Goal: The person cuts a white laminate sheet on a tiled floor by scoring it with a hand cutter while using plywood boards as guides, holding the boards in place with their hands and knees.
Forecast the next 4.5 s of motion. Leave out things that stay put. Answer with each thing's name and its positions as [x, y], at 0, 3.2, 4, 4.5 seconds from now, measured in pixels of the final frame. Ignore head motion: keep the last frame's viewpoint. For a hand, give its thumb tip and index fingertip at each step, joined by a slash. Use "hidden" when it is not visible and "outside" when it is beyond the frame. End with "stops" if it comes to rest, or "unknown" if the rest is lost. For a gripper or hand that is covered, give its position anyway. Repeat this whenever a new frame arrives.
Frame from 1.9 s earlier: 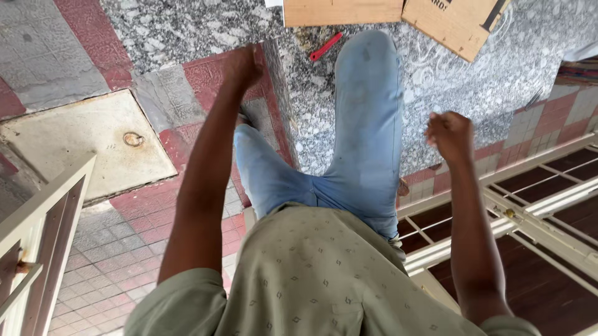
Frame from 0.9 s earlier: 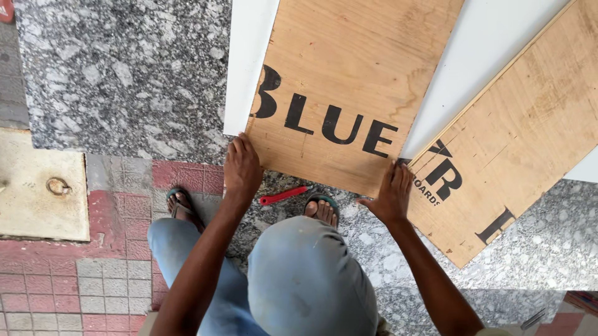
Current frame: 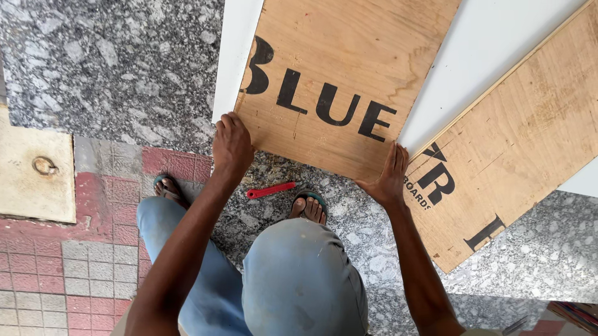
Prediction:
wide plywood board printed BLUE: [344, 79] [375, 59] [385, 22] [362, 8]
right hand: [354, 178]/[393, 139] [383, 161]/[410, 136] [386, 171]/[424, 126] [417, 152]/[439, 117]

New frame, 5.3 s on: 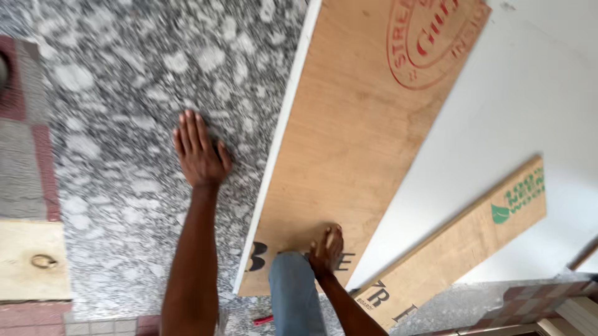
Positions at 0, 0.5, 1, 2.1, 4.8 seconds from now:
wide plywood board printed BLUE: [355, 131] [346, 133] [348, 127] [350, 131] [326, 229]
left hand: [219, 138]/[195, 113] [217, 163]/[193, 141] [214, 165]/[187, 141] [212, 168]/[187, 146] [255, 284]/[240, 277]
right hand: [316, 231]/[331, 214] [405, 38]/[440, 45] [389, 63]/[422, 63] [388, 66]/[422, 64] [390, 317]/[408, 314]

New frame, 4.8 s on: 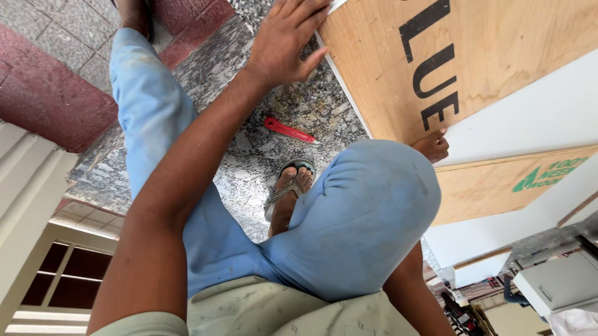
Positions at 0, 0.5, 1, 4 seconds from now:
wide plywood board printed BLUE: [444, 56] [448, 45] [452, 41] [474, 41]
left hand: [325, 47]/[324, 8] [328, 36]/[319, 22] [328, 49]/[320, 10] [336, 37]/[325, 22]
right hand: [413, 211]/[421, 220] [411, 197]/[414, 203] [410, 203]/[408, 207] [394, 202]/[407, 204]

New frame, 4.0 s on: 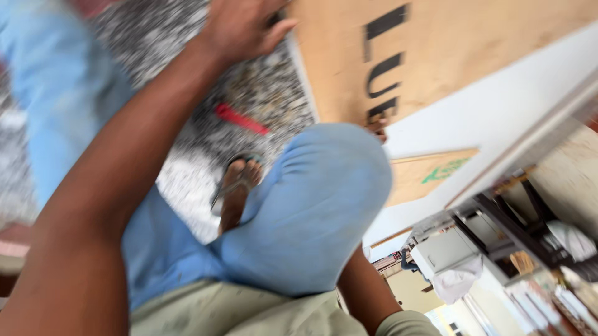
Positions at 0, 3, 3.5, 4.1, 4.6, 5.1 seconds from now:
wide plywood board printed BLUE: [411, 51] [315, 91] [271, 58] [308, 25] [353, 26] [376, 25]
right hand: [332, 193]/[342, 195] [310, 141]/[338, 136] [306, 138]/[316, 143] [308, 134]/[312, 134] [318, 134]/[324, 132] [324, 134]/[332, 131]

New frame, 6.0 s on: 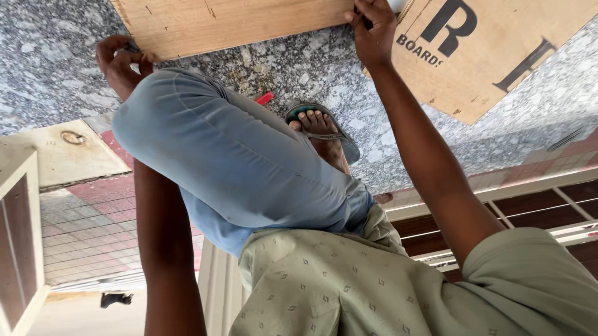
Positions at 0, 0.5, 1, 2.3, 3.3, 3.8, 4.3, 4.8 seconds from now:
wide plywood board printed BLUE: [234, 21] outside outside stops
red hand cutter: [264, 98] [264, 98] [259, 106] hidden outside outside outside hidden
left hand: [151, 46]/[142, 57] [137, 38]/[128, 36] [139, 54]/[129, 58] [157, 51]/outside outside outside outside unknown

